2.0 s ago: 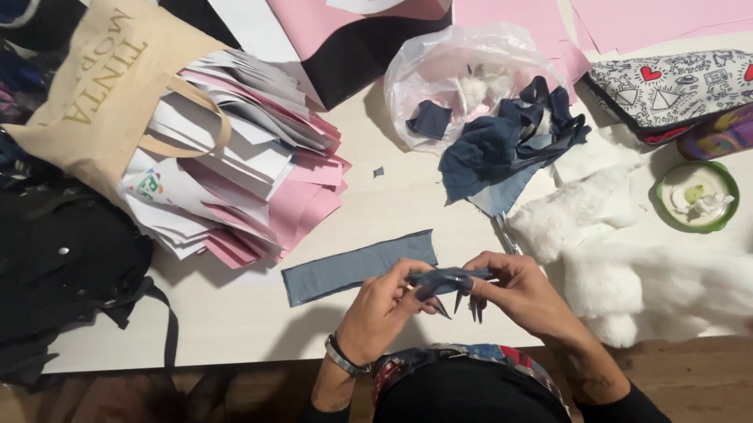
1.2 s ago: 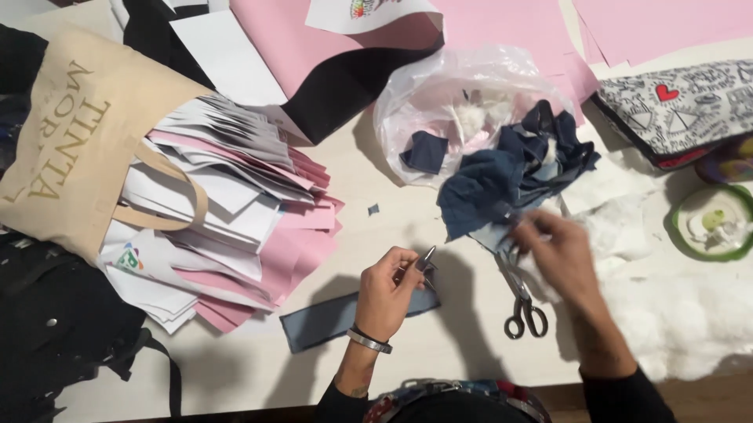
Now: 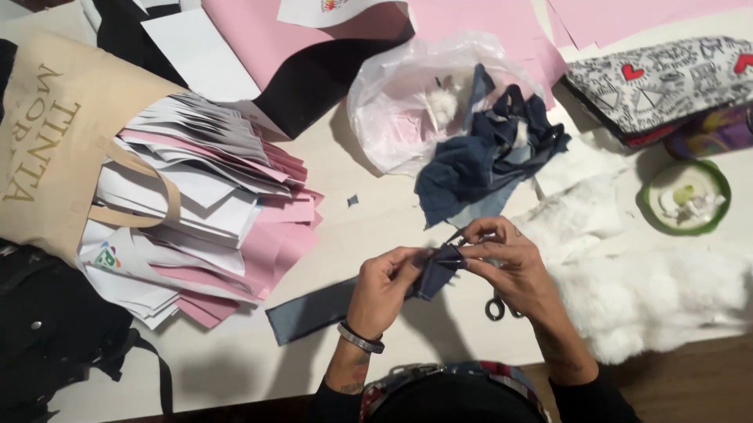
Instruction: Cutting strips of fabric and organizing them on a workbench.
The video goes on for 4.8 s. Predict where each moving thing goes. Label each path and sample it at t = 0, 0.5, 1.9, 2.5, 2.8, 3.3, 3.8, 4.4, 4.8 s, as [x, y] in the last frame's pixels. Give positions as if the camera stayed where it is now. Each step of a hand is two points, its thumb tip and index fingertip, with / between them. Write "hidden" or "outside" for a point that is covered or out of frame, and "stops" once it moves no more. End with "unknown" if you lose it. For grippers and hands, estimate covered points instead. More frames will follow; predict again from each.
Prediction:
dark navy fabric piece: [439, 270] [432, 320] [372, 266] [364, 263] [365, 257] [373, 229] [421, 268] [432, 331] [406, 314]
long light blue denim strip: [333, 304] [333, 304] [333, 304] [333, 304] [333, 304] [333, 304] [333, 304] [281, 329] [288, 308]
crumpled denim bunch: [488, 157] [488, 157] [489, 110] [390, 109] stops
denim piece with pale underside: [482, 207] [482, 207] [482, 207] [482, 207] [488, 183] [509, 124] stops
small blue denim scrap: [480, 87] [480, 87] hidden [474, 102] [481, 104] hidden hidden hidden hidden
left hand: [419, 262]/[433, 256] [405, 317]/[408, 318] [367, 275]/[359, 261] [359, 273]/[354, 255] [358, 266]/[348, 254] [362, 248]/[350, 234] [376, 280]/[367, 272] [315, 358]/[308, 328] [383, 316]/[374, 308]
right hand: [457, 267]/[452, 257] [473, 326]/[472, 322] [507, 114]/[503, 87] [490, 108]/[502, 85] [488, 178]/[511, 167] [506, 166]/[535, 137] [453, 257]/[452, 252] [460, 319]/[458, 318] [434, 313]/[436, 307]

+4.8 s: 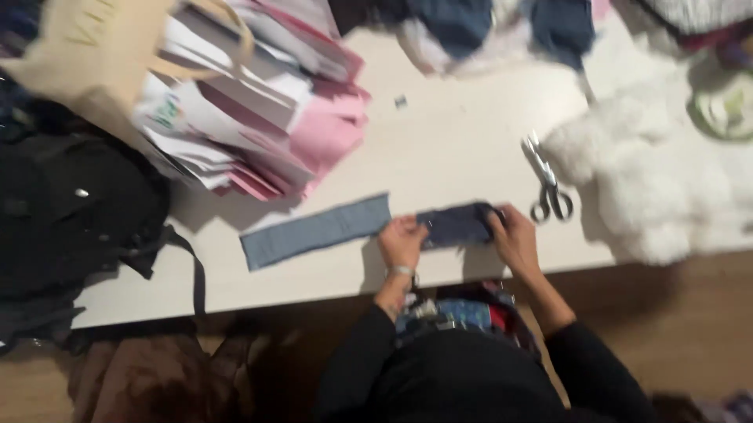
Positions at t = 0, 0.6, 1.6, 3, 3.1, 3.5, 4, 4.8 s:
black-handled scissors: [545, 181] [545, 181] [545, 181] [458, 307] [459, 309] [552, 297] [553, 216] [585, 175]
dark navy fabric piece: [456, 226] [479, 217] [468, 232] [454, 254] [456, 258] [465, 265] [464, 277] [495, 211]
left hand: [430, 233]/[421, 225] [449, 271]/[455, 241] [428, 277]/[424, 271] [432, 288]/[438, 295] [432, 294]/[438, 296] [453, 308]/[444, 281] [446, 266]/[449, 255] [468, 216]/[465, 210]
right hand: [488, 220]/[489, 217] [484, 257]/[482, 221] [573, 240]/[592, 230] [465, 339]/[476, 341] [465, 339]/[475, 338] [551, 318]/[568, 324] [553, 241]/[576, 232] [526, 190]/[526, 183]

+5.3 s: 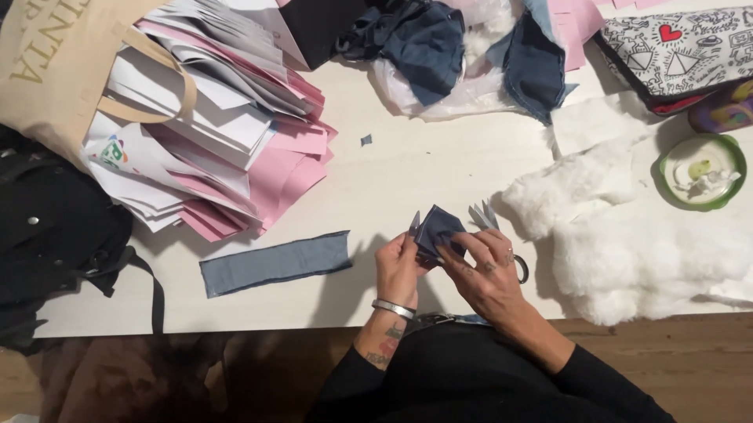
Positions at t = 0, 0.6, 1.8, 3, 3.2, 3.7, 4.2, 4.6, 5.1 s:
dark navy fabric piece: [440, 234] [444, 250] [460, 281] [472, 274] [467, 278] [462, 284] [458, 288] [462, 283] [467, 281]
left hand: [411, 237]/[423, 236] [431, 244]/[435, 238] [441, 267]/[438, 258] [459, 285]/[447, 292] [458, 289]/[446, 302] [442, 274]/[440, 275] [446, 285]/[438, 276] [434, 275]/[442, 273] [468, 278]/[457, 272]
right hand: [443, 255]/[439, 248] [502, 236]/[485, 241] [487, 257]/[480, 274] [509, 256]/[496, 277] [502, 252]/[496, 263] [488, 266]/[493, 268] [476, 258]/[470, 265] [487, 258]/[482, 257] [492, 271]/[488, 245]

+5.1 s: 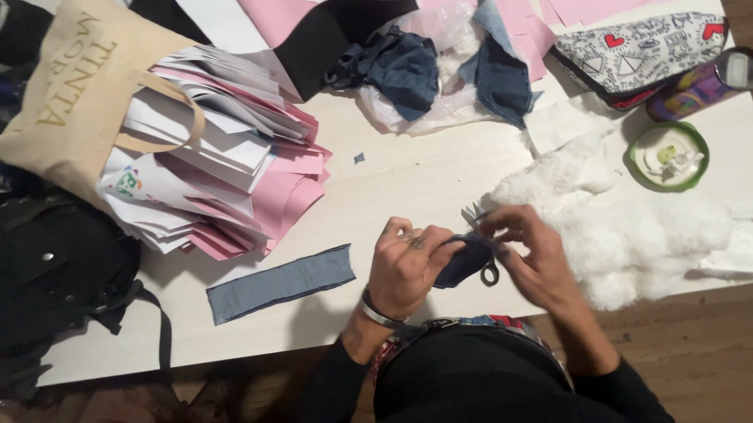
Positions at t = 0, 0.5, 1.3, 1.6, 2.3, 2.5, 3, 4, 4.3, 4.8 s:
black-handled scissors: [486, 233] [486, 233] [486, 233] [486, 233] [486, 233] [486, 233] [486, 233] [486, 233] [524, 237] [505, 297]
dark navy fabric piece: [464, 258] [447, 274] [426, 253] [422, 250] [427, 252] [430, 250] [419, 258] [423, 270] [426, 276] [425, 287]
left hand: [463, 245]/[452, 243] [438, 236]/[428, 217] [410, 256]/[415, 258] [395, 248]/[408, 254] [405, 241]/[410, 250] [406, 238]/[409, 249] [404, 249]/[401, 259] [406, 267]/[395, 262] [414, 280]/[433, 270] [411, 295]/[431, 280]
right hand: [485, 243]/[477, 221] [441, 281]/[460, 284] [447, 240]/[427, 237] [440, 241]/[418, 236] [438, 235]/[434, 237] [443, 232]/[440, 235] [427, 247]/[429, 254] [510, 279]/[526, 266] [498, 281]/[520, 268] [489, 341]/[503, 336]

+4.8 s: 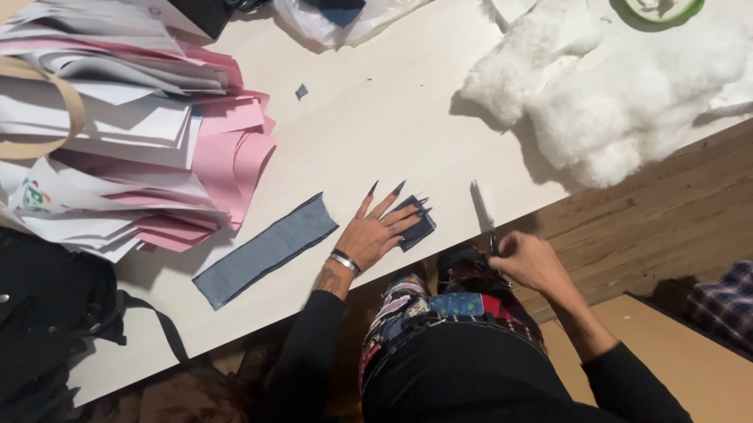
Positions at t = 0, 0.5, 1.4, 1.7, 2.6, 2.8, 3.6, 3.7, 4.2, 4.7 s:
black-handled scissors: [488, 228] [425, 289] [422, 283] [422, 282] [418, 279] [418, 277] [409, 269] [409, 268] [400, 264] [395, 265]
left hand: [401, 235]/[418, 214] [397, 241]/[409, 203] [400, 243]/[411, 205] [400, 244]/[410, 206] [394, 237]/[408, 197] stops
right hand: [490, 263]/[505, 255] [455, 312]/[466, 302] [440, 302]/[453, 295] [441, 302]/[454, 295] [441, 302]/[452, 297] [443, 304]/[454, 300] [434, 297]/[445, 295] [433, 295]/[445, 292] [429, 288]/[440, 286] [422, 284]/[434, 285]

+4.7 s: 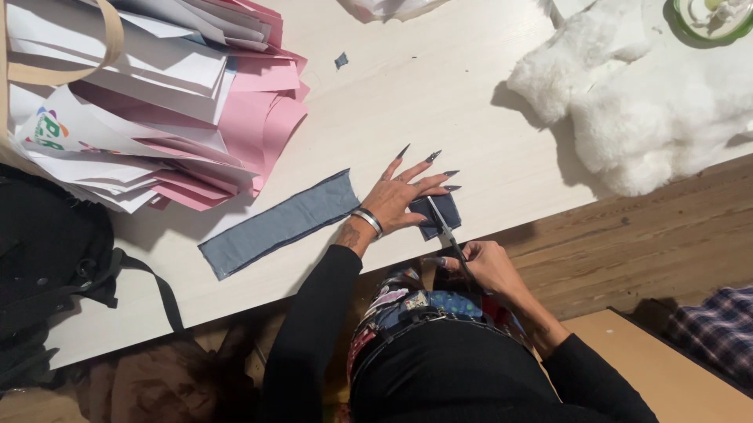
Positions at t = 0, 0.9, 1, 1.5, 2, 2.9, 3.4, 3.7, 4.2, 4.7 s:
black-handled scissors: [447, 236] [542, 169] [543, 144] [535, 103] stops
dark navy fabric piece: [437, 214] [413, 99] [413, 99] [413, 99] [412, 123] [374, 143] [372, 162] [376, 161] [396, 168] [398, 171]
small navy fabric offcut: hidden [388, 119] [397, 115] [319, 115] stops
left hand: [423, 221]/[444, 177] [375, 99]/[394, 64] [386, 124]/[405, 99] [326, 157]/[322, 130] [398, 185]/[384, 165] [354, 151]/[340, 146] [365, 184]/[352, 167] [359, 188]/[351, 178] [383, 192]/[375, 184] [370, 197]/[373, 190]
right hand: [450, 268]/[462, 270] [532, 211]/[547, 201] [532, 189]/[546, 183] [495, 132]/[500, 118] [412, 145]/[424, 136] [426, 114]/[407, 122] [409, 164]/[400, 141] [412, 163]/[414, 128] [433, 144]/[427, 127] [439, 151]/[432, 130]

